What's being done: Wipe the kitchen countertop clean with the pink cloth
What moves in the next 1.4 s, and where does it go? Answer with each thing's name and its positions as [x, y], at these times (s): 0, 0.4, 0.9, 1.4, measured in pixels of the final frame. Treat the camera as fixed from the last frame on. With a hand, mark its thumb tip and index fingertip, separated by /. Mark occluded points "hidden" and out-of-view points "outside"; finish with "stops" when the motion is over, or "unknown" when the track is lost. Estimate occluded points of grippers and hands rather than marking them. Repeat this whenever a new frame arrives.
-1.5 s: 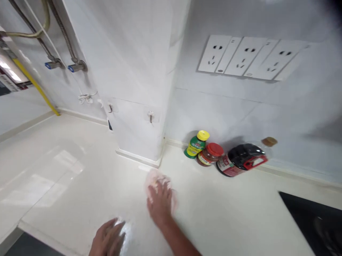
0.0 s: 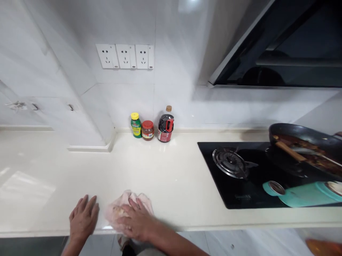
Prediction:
pink cloth: [128, 209] [215, 207] [216, 215] [157, 215]
left hand: [94, 205]/[94, 197] [95, 203]/[94, 196] [97, 202]/[95, 196] [111, 207]/[109, 197]
right hand: [124, 229]/[119, 217] [210, 218]/[208, 207] [234, 240]/[216, 217] [158, 243]/[151, 216]

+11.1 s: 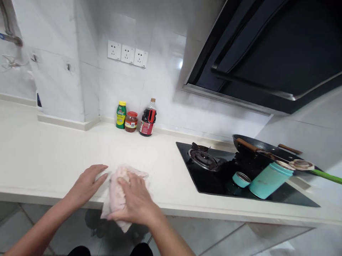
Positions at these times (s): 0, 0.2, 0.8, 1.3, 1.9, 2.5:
pink cloth: [123, 195] [123, 193] [222, 209] [101, 199] [109, 206] [70, 252]
left hand: [107, 175]/[108, 169] [102, 174]/[102, 169] [101, 176]/[101, 170] [87, 181]/[95, 176] [101, 219]/[106, 203] [56, 216]/[52, 218]
right hand: [109, 222]/[119, 180] [121, 218]/[120, 187] [214, 216]/[226, 204] [96, 217]/[95, 192] [124, 215]/[118, 191] [107, 238]/[106, 245]

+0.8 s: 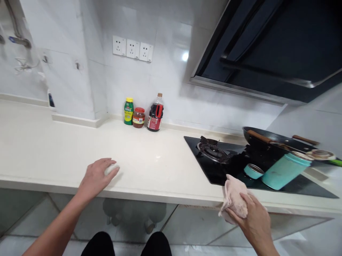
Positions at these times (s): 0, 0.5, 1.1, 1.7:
pink cloth: [235, 198] [118, 190] [127, 196] [101, 233]
left hand: [117, 169]/[115, 164] [106, 173]/[112, 168] [121, 207]/[125, 192] [88, 202]/[83, 203]
right hand: [227, 205]/[238, 194] [115, 206]/[113, 183] [141, 204]/[134, 183] [131, 223]/[129, 229]

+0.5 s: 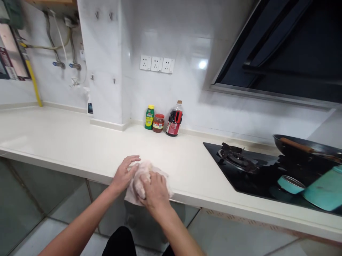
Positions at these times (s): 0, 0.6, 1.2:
pink cloth: [145, 184] [154, 189] [139, 212]
left hand: [138, 166]/[141, 163] [150, 198]/[153, 185] [132, 183]/[127, 185]
right hand: [142, 198]/[141, 177] [166, 199]/[160, 178] [161, 210]/[159, 216]

